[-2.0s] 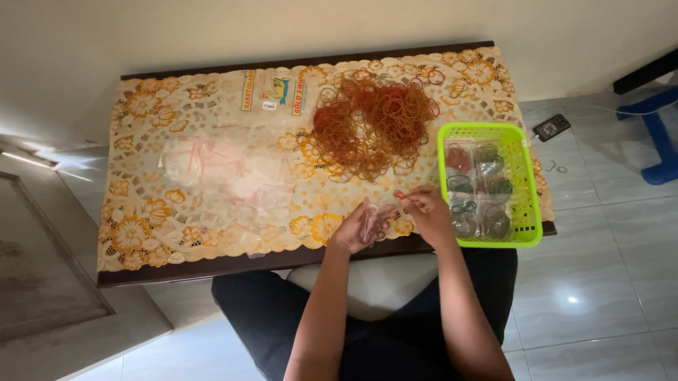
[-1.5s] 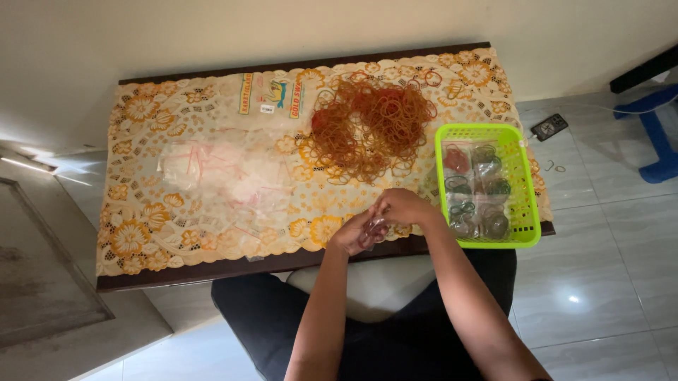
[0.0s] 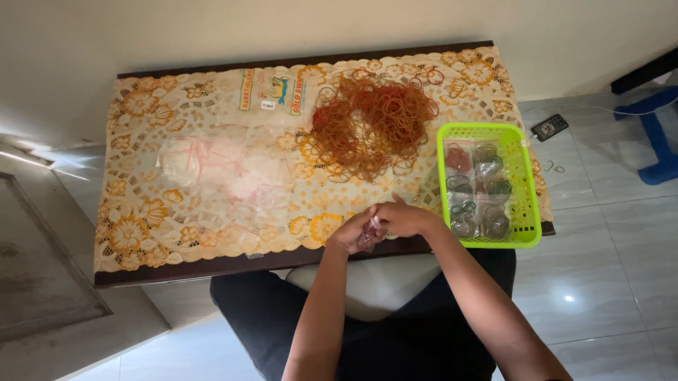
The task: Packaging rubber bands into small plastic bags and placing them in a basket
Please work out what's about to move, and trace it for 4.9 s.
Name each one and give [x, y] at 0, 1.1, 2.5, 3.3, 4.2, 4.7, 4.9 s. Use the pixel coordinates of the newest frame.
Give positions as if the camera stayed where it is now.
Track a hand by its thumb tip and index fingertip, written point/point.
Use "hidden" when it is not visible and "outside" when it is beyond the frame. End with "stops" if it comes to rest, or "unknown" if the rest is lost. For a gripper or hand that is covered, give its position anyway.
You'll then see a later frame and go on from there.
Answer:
small clear bag of red rubber bands: [371, 232] [366, 221] [370, 218] [381, 216] [332, 197] stops
left hand: [378, 205]/[382, 220] [356, 196]/[378, 210] [389, 223]/[383, 217] [344, 203]/[383, 209] [305, 185]/[333, 179] [307, 184]/[337, 177] [305, 185]/[337, 175]
right hand: [376, 228]/[378, 232] [371, 211]/[375, 219] [383, 214]/[384, 203] [407, 203]/[399, 211] [335, 143]/[336, 135] [311, 106]/[321, 110] [312, 106]/[318, 108]

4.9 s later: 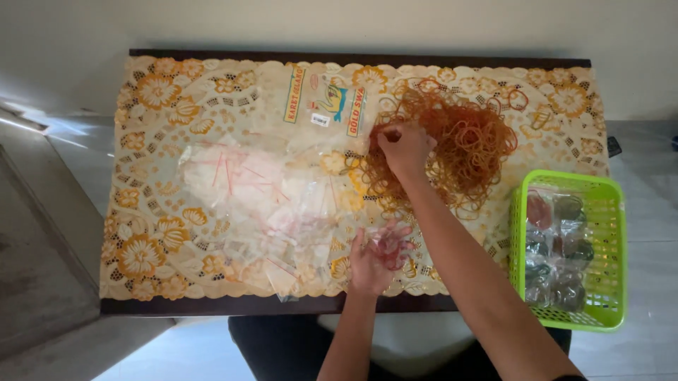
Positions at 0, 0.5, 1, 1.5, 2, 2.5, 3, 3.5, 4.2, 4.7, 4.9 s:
small clear bag of red rubber bands: [389, 244] [387, 244] [385, 251] [385, 255] [402, 278] [406, 286] [401, 282] [406, 290] stops
red rubber band: hidden [395, 128] [404, 154] [418, 180] [430, 265] [427, 267] [426, 295] [421, 288] [446, 253] hidden hidden
left hand: [357, 228]/[395, 220] [358, 228]/[394, 220] [356, 234]/[391, 222] [354, 237]/[391, 226] [371, 252]/[418, 248] [389, 258]/[430, 258] [368, 252]/[418, 251] [381, 259]/[432, 265] [401, 259]/[426, 267] [408, 261]/[419, 272] [406, 260]/[414, 270]
right hand: [376, 133]/[381, 135] [393, 135]/[398, 129] [405, 156]/[404, 145] [420, 181]/[417, 172] [430, 268]/[430, 257] [441, 261]/[435, 257] [427, 292]/[421, 298] [430, 284]/[424, 286] [445, 256]/[446, 246] [417, 289]/[417, 278] [409, 292]/[412, 285]

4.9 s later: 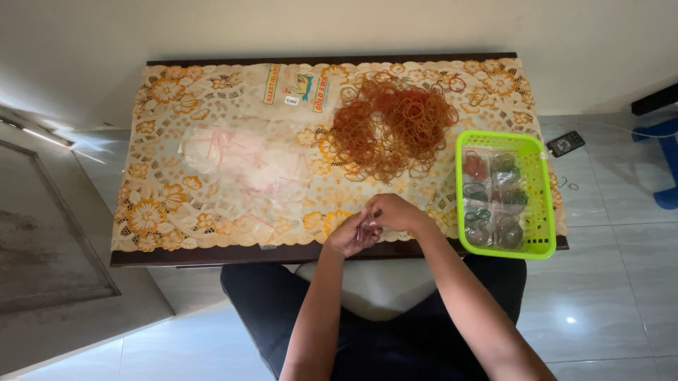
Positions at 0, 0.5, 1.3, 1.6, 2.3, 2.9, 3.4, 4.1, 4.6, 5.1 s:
small clear bag of red rubber bands: [369, 230] [366, 231] [367, 230] [365, 232] [363, 229] [366, 225] [363, 223] [351, 215] stops
left hand: [367, 207]/[376, 218] [368, 206]/[382, 206] [364, 206]/[380, 209] [366, 206]/[375, 223] [357, 198]/[379, 213] [357, 201]/[381, 207] [352, 198]/[376, 208] [327, 198]/[362, 193] [334, 192]/[368, 192] [333, 193]/[367, 192]
right hand: [367, 229]/[371, 226] [367, 221]/[369, 230] [374, 217]/[363, 218] [359, 218]/[362, 221] [366, 216]/[364, 211] [371, 211]/[374, 213] [369, 205]/[370, 205] [365, 151]/[368, 149] [362, 141]/[368, 142] [376, 138]/[377, 134]

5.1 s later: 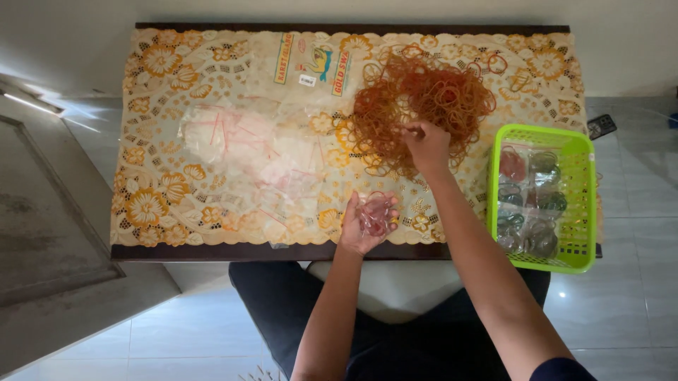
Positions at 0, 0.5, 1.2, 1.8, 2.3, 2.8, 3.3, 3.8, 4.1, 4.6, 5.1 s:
small clear bag of red rubber bands: [374, 215] [375, 216] [378, 217] [380, 225] [383, 228] [384, 226] [388, 231] [387, 230] [386, 234] [386, 232] [385, 244]
red rubber band: [407, 130] [414, 130] [405, 206] [413, 236] [428, 223] [436, 198] [394, 209] [391, 206] hidden hidden hidden
left hand: [353, 193]/[391, 193] [353, 193]/[391, 194] [356, 199]/[396, 196] [357, 200]/[397, 196] [358, 197]/[408, 204] [369, 200]/[405, 207] [382, 205]/[403, 214] [379, 203]/[403, 208] [379, 203]/[398, 213] [381, 206]/[401, 206] [380, 210]/[399, 218]
right hand: [405, 132]/[406, 128] [409, 130]/[411, 123] [411, 210]/[411, 201] [421, 230]/[415, 235] [430, 218]/[427, 220] [434, 206]/[431, 207] [398, 215]/[398, 212] [399, 214]/[401, 211] [391, 224]/[394, 219] [390, 234]/[390, 232] [379, 242]/[391, 244]

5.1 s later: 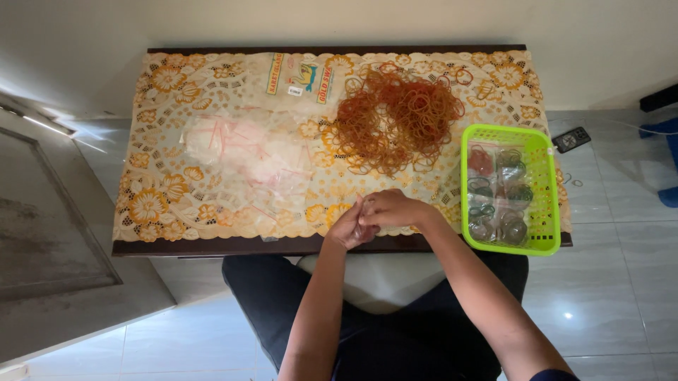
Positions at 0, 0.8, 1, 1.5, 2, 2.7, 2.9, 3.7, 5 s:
small clear bag of red rubber bands: [364, 228] [365, 218] [367, 218] [383, 226] [383, 228] [391, 230] stops
left hand: [360, 198]/[378, 206] [354, 188]/[380, 201] [359, 192]/[380, 202] [391, 213]/[389, 208] [389, 210]/[392, 210] [396, 214]/[393, 210] [402, 216]/[396, 212] stops
right hand: [356, 222]/[370, 228] [373, 205]/[372, 205] [377, 204]/[379, 199] [390, 214]/[390, 203] [391, 215]/[388, 209] [398, 215]/[401, 210] [396, 214]/[397, 211] [398, 214]/[397, 212] [405, 211]/[401, 212]

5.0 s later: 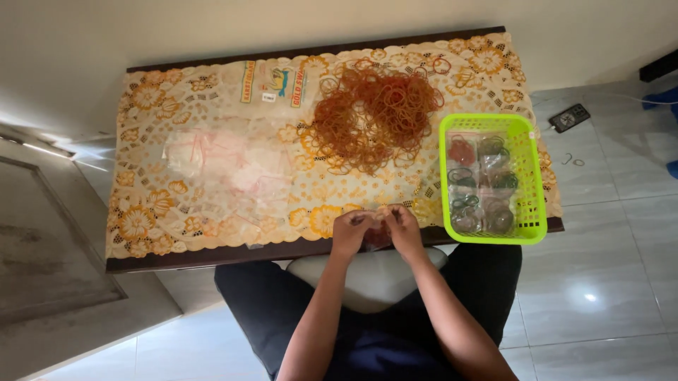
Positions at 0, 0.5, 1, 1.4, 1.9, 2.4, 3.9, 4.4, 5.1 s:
small clear bag of red rubber bands: [377, 230] [374, 229] [374, 228] [376, 228] [380, 228] [376, 230] [514, 130] [500, 137] [503, 155]
left hand: [379, 217]/[377, 213] [379, 221]/[377, 221] [379, 222]/[377, 222] [378, 219]/[376, 222] [380, 225]/[377, 224] [371, 218]/[374, 224] [495, 144]/[498, 129] [481, 160]/[493, 148] [305, 175]/[282, 148]
right hand: [385, 210]/[381, 211] [392, 210]/[392, 208] [388, 211]/[391, 207] [392, 210]/[393, 206] [397, 208]/[397, 205] [390, 208]/[382, 209] [505, 150]/[515, 131] [470, 176]/[492, 150] [346, 172]/[346, 134]

